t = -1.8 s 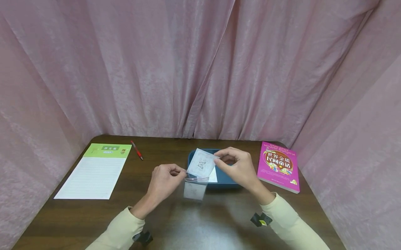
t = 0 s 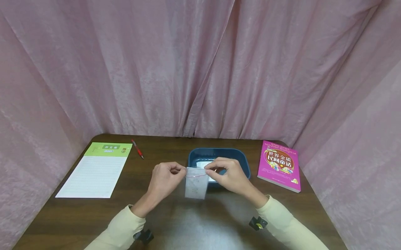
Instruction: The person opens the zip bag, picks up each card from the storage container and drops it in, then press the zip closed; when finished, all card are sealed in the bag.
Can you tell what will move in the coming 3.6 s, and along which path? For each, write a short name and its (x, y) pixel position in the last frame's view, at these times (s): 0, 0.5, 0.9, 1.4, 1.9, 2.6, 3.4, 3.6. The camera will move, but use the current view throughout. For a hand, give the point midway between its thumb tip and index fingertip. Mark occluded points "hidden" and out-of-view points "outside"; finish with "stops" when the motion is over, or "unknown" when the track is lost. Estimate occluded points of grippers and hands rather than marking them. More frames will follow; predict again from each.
white card with a drawing: (196, 182) (195, 184) (195, 187) (194, 188) stops
right hand: (203, 170) (202, 171) (202, 173) (209, 164) (213, 154) (209, 159) (209, 164) (209, 164)

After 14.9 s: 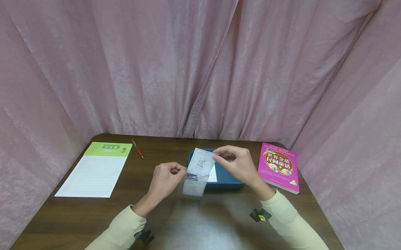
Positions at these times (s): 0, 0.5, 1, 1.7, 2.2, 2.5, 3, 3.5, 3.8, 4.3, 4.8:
white card with a drawing: (201, 164) (198, 169) (196, 173) (193, 180) (192, 186) stops
right hand: (213, 156) (207, 160) (205, 164) (202, 169) (204, 166) (209, 159) (209, 156) (209, 159) (209, 161) (208, 164) (208, 166)

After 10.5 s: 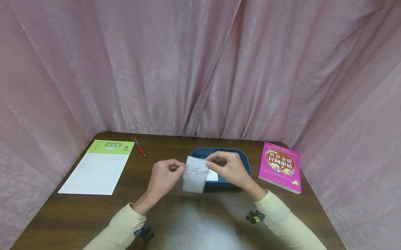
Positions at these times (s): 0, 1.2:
white card with a drawing: (196, 171) (191, 183)

